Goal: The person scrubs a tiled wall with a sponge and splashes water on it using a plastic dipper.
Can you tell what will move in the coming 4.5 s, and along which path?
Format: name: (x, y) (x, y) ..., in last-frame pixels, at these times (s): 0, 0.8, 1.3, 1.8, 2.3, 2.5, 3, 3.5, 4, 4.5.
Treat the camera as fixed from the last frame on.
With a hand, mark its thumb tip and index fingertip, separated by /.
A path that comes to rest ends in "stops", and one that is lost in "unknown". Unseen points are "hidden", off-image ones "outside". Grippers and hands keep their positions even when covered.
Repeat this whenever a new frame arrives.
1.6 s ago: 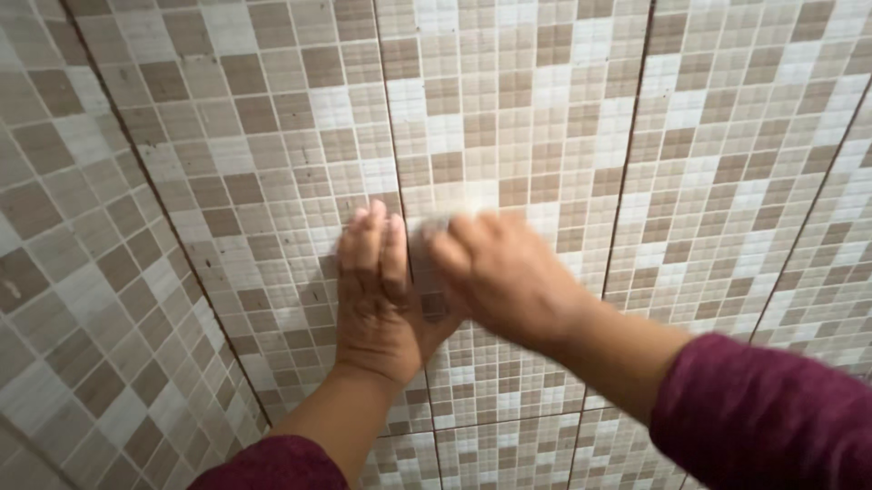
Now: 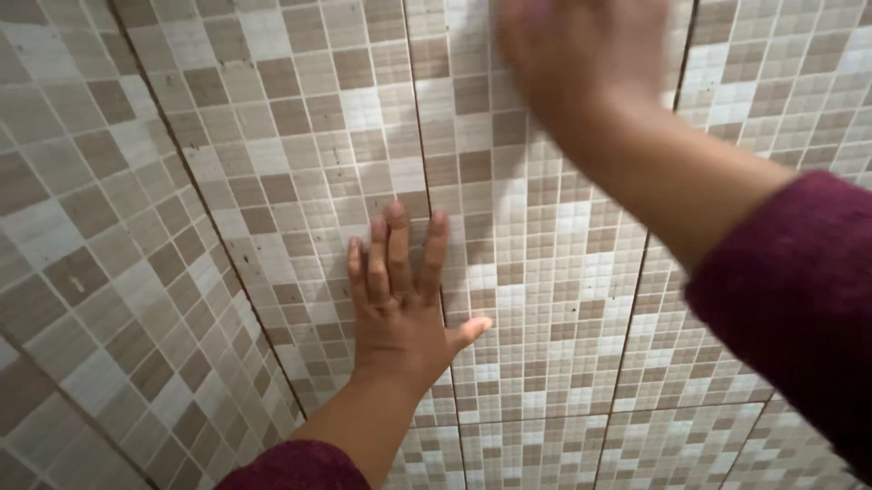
round scrubber with pink handle: (542, 14) (641, 18) (473, 283) (484, 284) (447, 126) (458, 205) (517, 391) (585, 203) (583, 356) hidden
left hand: (489, 327)/(437, 220) (474, 329)/(427, 219) (462, 321)/(426, 222) (460, 331)/(426, 227) (463, 360)/(431, 234) (453, 360)/(430, 238) (448, 352)/(430, 227) (461, 353)/(425, 229) (470, 345)/(420, 224) (465, 352)/(422, 230)
right hand: (497, 6)/(516, 25) outside/(608, 21) (468, 312)/(461, 282) (497, 301)/(446, 279) (452, 137)/(446, 104) (457, 221)/(449, 189) (537, 418)/(498, 392) (578, 221)/(593, 178) (579, 383)/(558, 349) unknown

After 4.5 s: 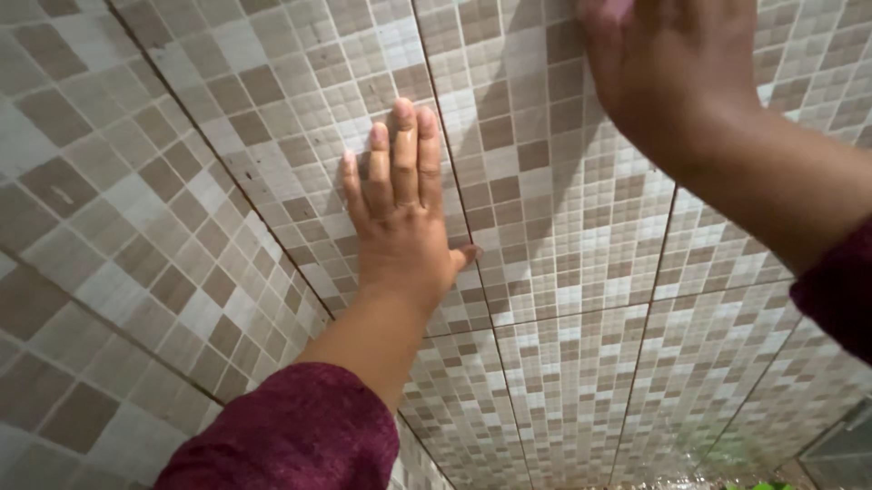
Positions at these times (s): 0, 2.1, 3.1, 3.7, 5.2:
round scrubber with pink handle: hidden (656, 134) (638, 43) (709, 135) (688, 236)
left hand: (481, 255)/(417, 119) (484, 255)/(417, 125) (493, 255)/(432, 125) (494, 251)/(433, 120) (500, 255)/(438, 126)

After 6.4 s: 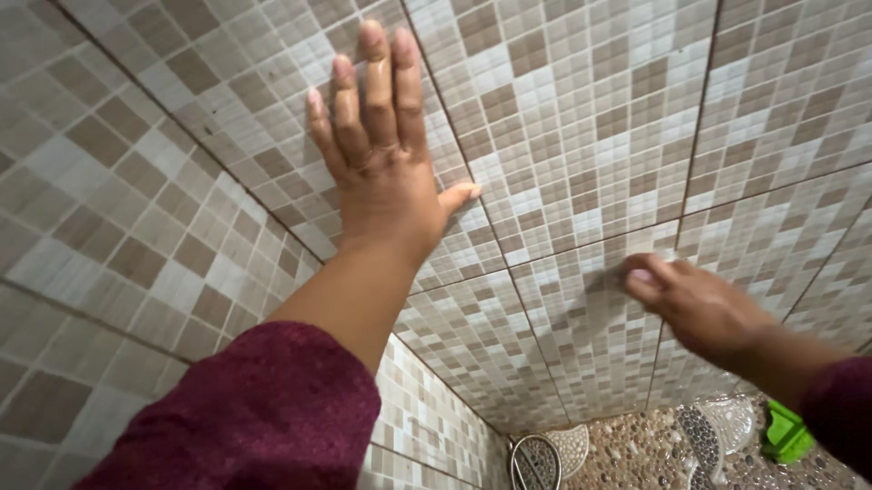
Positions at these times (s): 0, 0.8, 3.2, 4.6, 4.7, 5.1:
round scrubber with pink handle: (640, 279) (700, 237) hidden hidden hidden (318, 77)
left hand: (485, 191)/(395, 46) (471, 201)/(385, 64) (429, 210)/(341, 147) (419, 180)/(341, 110) (419, 180)/(335, 114) (398, 176)/(305, 124)
right hand: (637, 300)/(615, 285) (713, 262)/(673, 243) unknown

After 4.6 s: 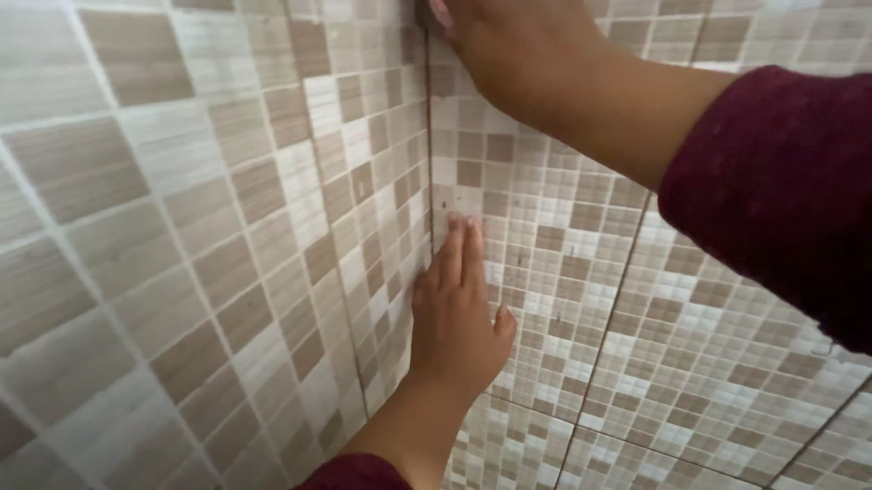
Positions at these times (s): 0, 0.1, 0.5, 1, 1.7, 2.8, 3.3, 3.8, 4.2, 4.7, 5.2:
round scrubber with pink handle: hidden hidden (462, 193) (446, 5) (427, 59) (436, 29) (448, 177) (433, 106) (475, 270) (472, 246) (433, 75)
left hand: (500, 309)/(465, 224) (500, 308)/(459, 224) (485, 297)/(432, 224) (490, 293)/(435, 222) (483, 292)/(428, 218) (486, 290)/(426, 213) (476, 294)/(420, 218) (463, 311)/(443, 272) (470, 307)/(461, 281) (458, 314)/(447, 268) (456, 328)/(421, 261)

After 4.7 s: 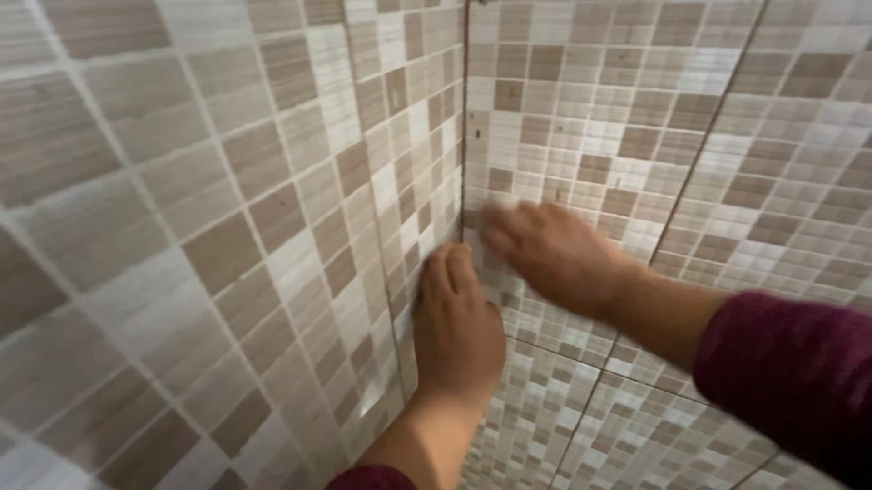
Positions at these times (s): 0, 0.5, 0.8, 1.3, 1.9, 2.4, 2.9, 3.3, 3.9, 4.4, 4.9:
round scrubber with pink handle: (493, 225) (466, 36) (482, 213) (479, 168) (431, 91) (508, 226) (507, 204) (507, 187) (474, 141) (522, 287) (523, 63)
left hand: (476, 294)/(467, 245) (473, 307)/(439, 237) (474, 308)/(433, 239) (467, 321)/(451, 242) (471, 324)/(438, 247) (476, 327)/(450, 247) (473, 332)/(442, 253) (477, 335)/(448, 253) (482, 333)/(451, 257) (486, 341)/(452, 264) (476, 347)/(444, 274)
right hand: (521, 254)/(477, 221) (480, 80)/(454, 43) (509, 261)/(457, 223) (519, 213)/(473, 174) (459, 125)/(428, 88) (530, 264)/(486, 234) unknown

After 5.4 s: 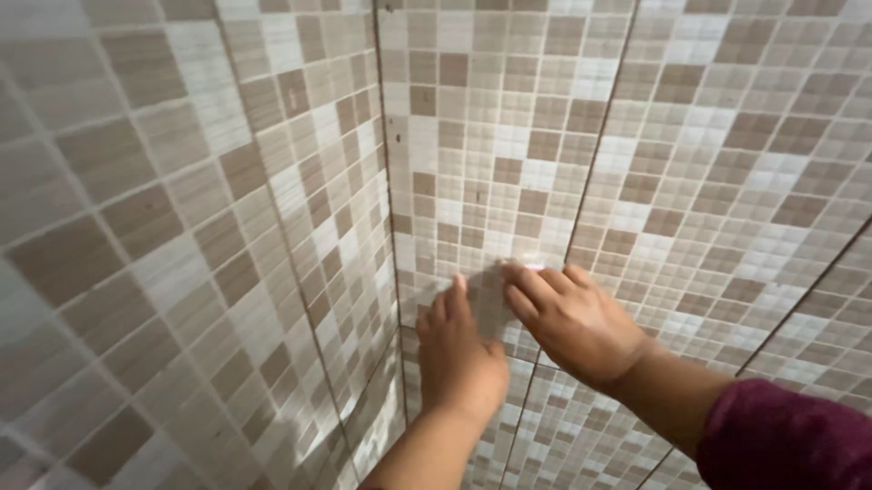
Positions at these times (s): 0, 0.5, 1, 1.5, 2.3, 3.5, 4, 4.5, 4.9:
round scrubber with pink handle: (523, 272) (518, 269) (516, 273) (490, 276) (523, 86) (550, 66) (507, 253) (445, 276) (529, 263)
left hand: (489, 337)/(455, 272) (513, 285)/(504, 286) (529, 257)/(500, 276) (511, 271)/(475, 265) (540, 74)/(518, 54) (573, 52)/(547, 63) (527, 278)/(524, 242) (466, 275)/(439, 255) (551, 275)/(538, 246)
right hand: (536, 307)/(509, 274) (540, 312)/(516, 274) (547, 313)/(551, 260) (550, 318)/(551, 270) (560, 320)/(561, 283) (567, 327)/(565, 288) (568, 337)/(560, 294) stops

